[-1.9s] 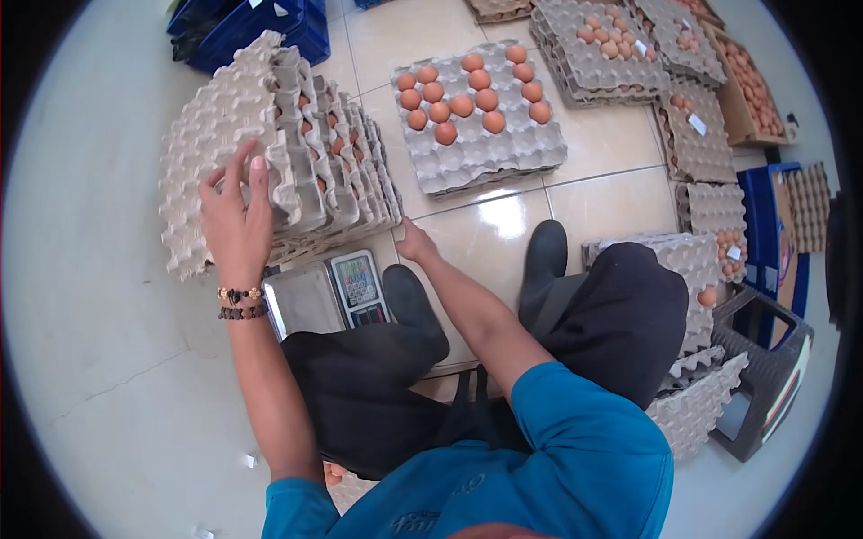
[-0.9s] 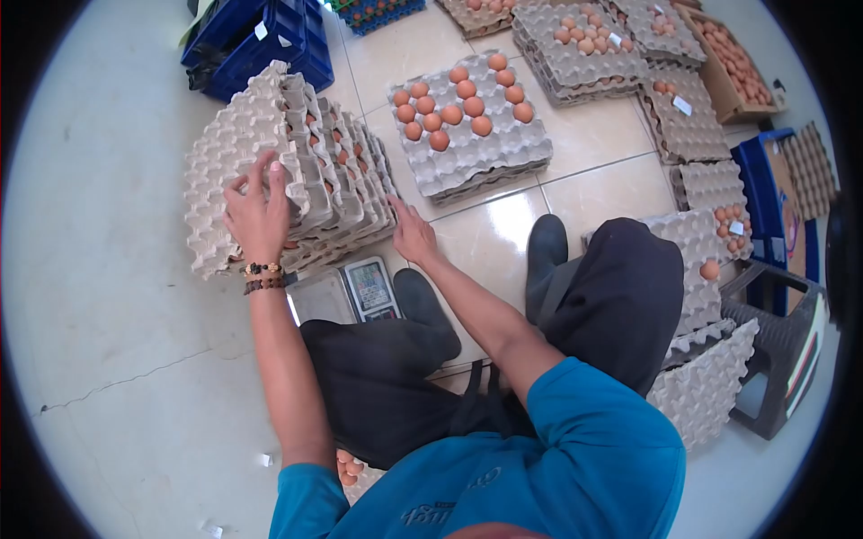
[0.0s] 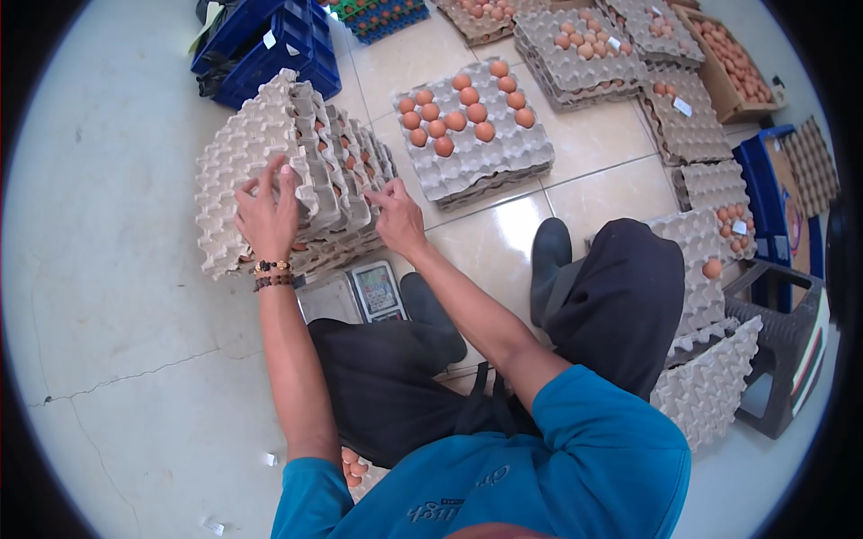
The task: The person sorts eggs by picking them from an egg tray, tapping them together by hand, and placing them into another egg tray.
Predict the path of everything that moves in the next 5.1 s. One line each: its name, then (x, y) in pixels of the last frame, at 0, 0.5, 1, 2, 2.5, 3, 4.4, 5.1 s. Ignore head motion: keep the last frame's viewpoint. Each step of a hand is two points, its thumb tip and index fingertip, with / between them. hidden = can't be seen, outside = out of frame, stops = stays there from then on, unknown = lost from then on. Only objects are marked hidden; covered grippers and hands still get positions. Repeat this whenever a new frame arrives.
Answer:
brown egg: (456, 121) (456, 121) (456, 121) hidden hidden (345, 106) (361, 91) (232, 127)
brown egg: (411, 120) (411, 120) (411, 120) (411, 120) (398, 114) (334, 144) (249, 106) (249, 106)
left hand: (287, 171)/(278, 160) (289, 172)/(279, 160) (243, 146)/(209, 145) (181, 171)/(184, 160) (200, 169)/(196, 155) (340, 176)/(310, 104) (288, 93)/(276, 60) (246, 128)/(221, 115)
right hand: (386, 210)/(365, 182) (362, 198)/(331, 168) (436, 173)/(434, 159) (409, 118)/(419, 117) (390, 114)/(402, 116) (305, 159)/(331, 147) (387, 33)/(352, 58) outside/(420, 20)

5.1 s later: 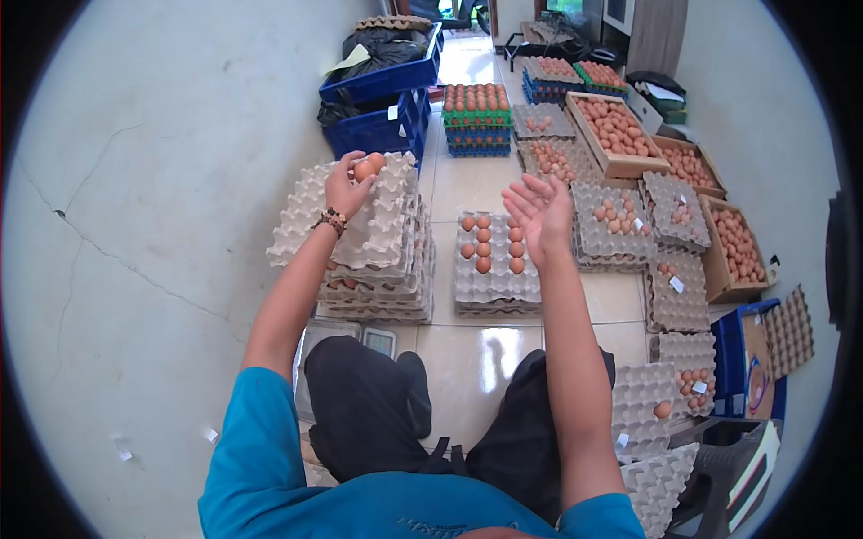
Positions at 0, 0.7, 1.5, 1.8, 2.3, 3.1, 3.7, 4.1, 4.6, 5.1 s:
brown egg: (516, 249) (516, 249) (548, 246) (553, 249) (562, 256) (483, 237) (467, 243) (418, 278) (260, 481) (277, 502)
brown egg: (516, 265) (516, 265) (516, 265) (539, 257) (531, 249) (423, 231) (432, 256) (355, 310) (271, 494) (289, 514)
left hand: (374, 177)/(362, 156) (473, 276)/(476, 254) (476, 310)/(472, 291) (474, 311)/(472, 292) (469, 295)/(470, 273) (419, 205)/(452, 215) (447, 232)/(463, 236) (416, 280)/(430, 267) (270, 479)/(263, 472) (293, 505)/(278, 497)
right hand: (553, 175)/(523, 178) (554, 208)/(556, 215) (549, 242)/(556, 243) (550, 256)/(562, 261) (544, 248)/(548, 256) (496, 211)/(475, 220) (464, 247)/(476, 232) (422, 294)/(413, 263) (419, 292)/(415, 273) (422, 278)/(421, 265)

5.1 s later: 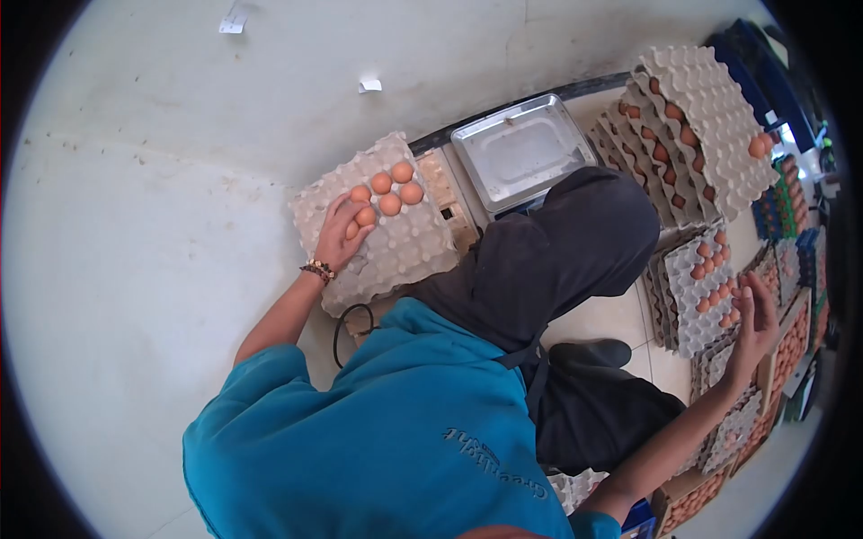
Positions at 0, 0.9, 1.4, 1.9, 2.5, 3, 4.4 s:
brown egg: (703, 306) (703, 306) (703, 304) (722, 308) (755, 317) (741, 300) (723, 230)
brown egg: (713, 298) (713, 298) (713, 298) (717, 297) (747, 305) (730, 275) (703, 211)
left hand: (370, 226)/(365, 206) (370, 198)/(349, 171) (739, 293)/(764, 280) (700, 312)/(714, 295) (740, 329)/(767, 290) (740, 310)/(758, 288) (730, 244)/(740, 214)
right hand: (750, 289)/(750, 274) (782, 330)/(777, 320) (709, 300)/(710, 311) (719, 295)/(716, 310) (750, 306)/(745, 309) (745, 310)/(755, 286) (773, 327)/(783, 311)

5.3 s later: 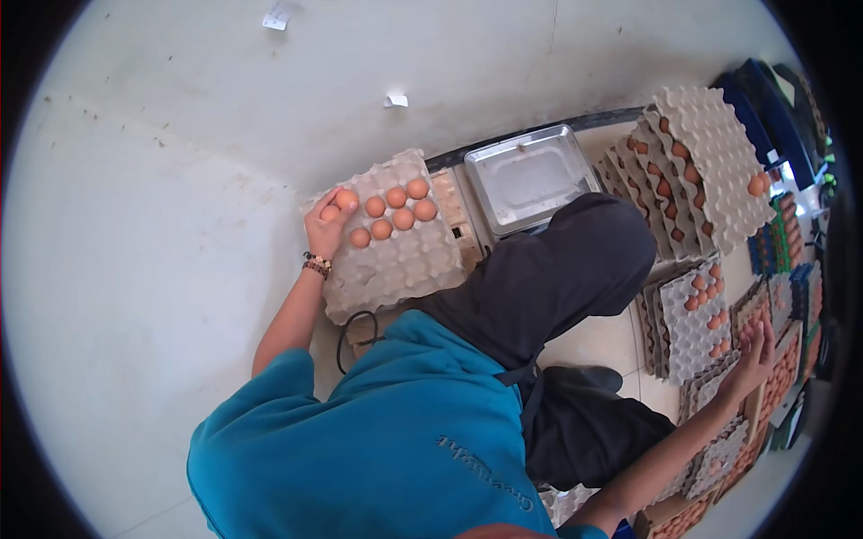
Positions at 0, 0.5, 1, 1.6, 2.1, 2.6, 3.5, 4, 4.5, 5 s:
brown egg: (347, 201) (355, 217) stops
brown egg: (330, 213) (317, 217) (335, 198) (344, 195) (353, 196) stops
dark brown egg: (692, 303) (692, 303) (692, 303) (692, 303) (692, 303) (691, 302) (719, 323) (744, 344) (749, 355) (748, 341)
brown egg: (701, 296) (701, 296) (701, 296) (701, 296) (701, 296) (701, 296) (715, 302) (734, 332) (728, 292) (734, 306)
left hand: (354, 205)/(344, 191) (337, 206)/(337, 201) (324, 188)/(335, 180) (346, 192)/(339, 180) (364, 157)/(362, 146) (496, 211)/(508, 197) (520, 179)/(519, 167) (776, 321)/(755, 338) (761, 269)/(750, 308) (767, 267)/(755, 322)
right hand: (760, 327)/(762, 315) (761, 328)/(762, 314) (761, 328)/(762, 316) (779, 356)/(780, 348) (711, 325)/(708, 326) (698, 298)/(696, 307) (712, 308)/(715, 310) (733, 347)/(733, 341) (765, 358)/(762, 336) (745, 347)/(759, 329)

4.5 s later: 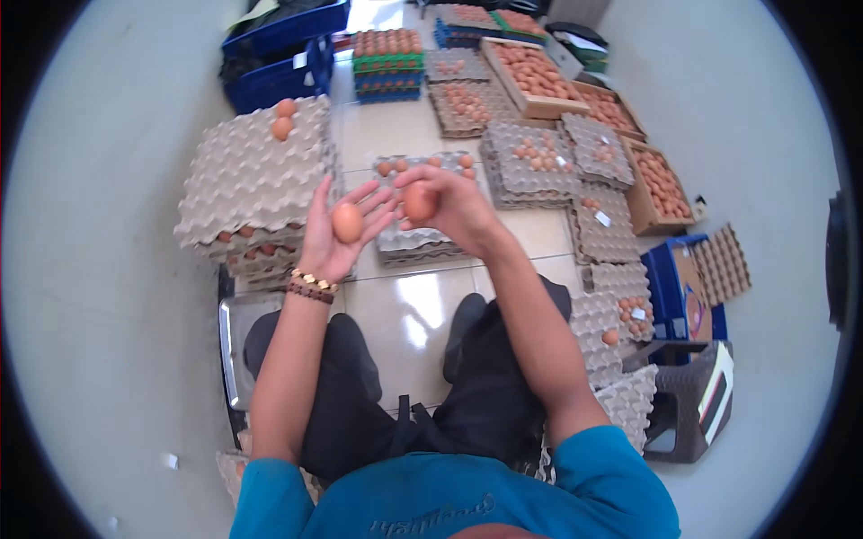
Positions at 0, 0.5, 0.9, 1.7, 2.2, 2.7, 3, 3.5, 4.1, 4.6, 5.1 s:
dark brown egg: (419, 202) (397, 209) (395, 216) (229, 287) (218, 493) (225, 486) (232, 484) stops
brown egg: (348, 222) (355, 225) (359, 230) (200, 324) (226, 514) (228, 504) (234, 501) stops
brown egg: (468, 174) (468, 174) (468, 174) (468, 174) (468, 174) (468, 174) (468, 174) (468, 174) (468, 174) (468, 173) (485, 159)
left hand: (326, 174)/(378, 182) (314, 176)/(388, 182) (331, 179)/(396, 190) (213, 304)/(215, 257) (217, 494)/(206, 491) (231, 489)/(215, 483) (235, 486)/(219, 480) (227, 495)/(229, 491) (231, 499)/(232, 499) (220, 506)/(215, 511) (205, 467)/(191, 463)
right hand: (424, 179)/(400, 180) (394, 227)/(386, 189) (387, 238)/(385, 195) (432, 168)/(423, 159) (434, 171)/(424, 160) (403, 185)/(397, 174) (405, 189)/(399, 177) (408, 179)/(402, 171) (489, 118)/(477, 119) (461, 174)/(477, 176) (488, 140)/(481, 150)

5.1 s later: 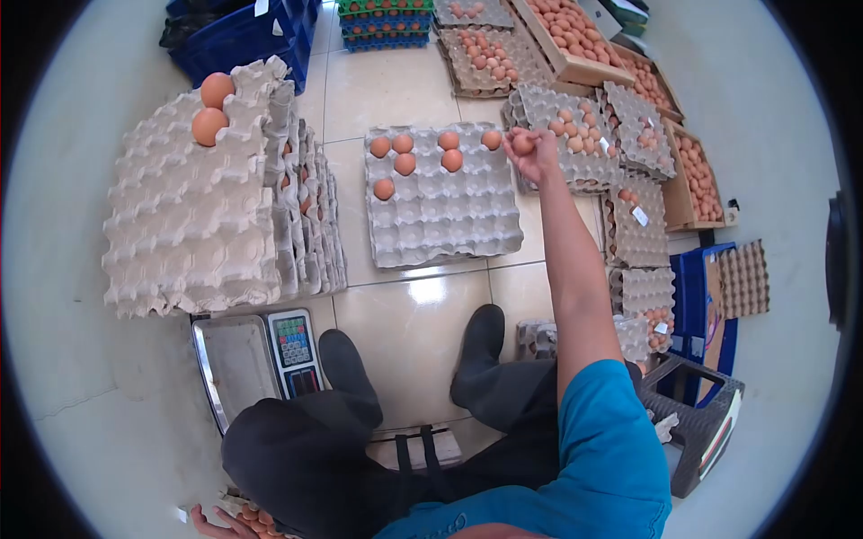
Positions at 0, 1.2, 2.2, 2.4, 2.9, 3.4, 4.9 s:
brown egg: (522, 143) (372, 439) (350, 456) (278, 508) outside (230, 516) hidden
brown egg: (491, 139) (367, 307) (359, 311) (330, 294) (248, 532) (236, 512) (174, 161)
left hand: (212, 511)/(198, 506) (299, 418)/(370, 376) (323, 471)/(347, 399) (285, 528)/(260, 458) outside/(225, 535) (238, 516)/(226, 516) (123, 262)/(105, 215)
right hand: (530, 119)/(518, 130) (333, 473)/(336, 427) (425, 446)/(365, 411) (444, 414)/(402, 372) (448, 389)/(418, 349) (458, 366)/(433, 332) (503, 300)/(487, 278)

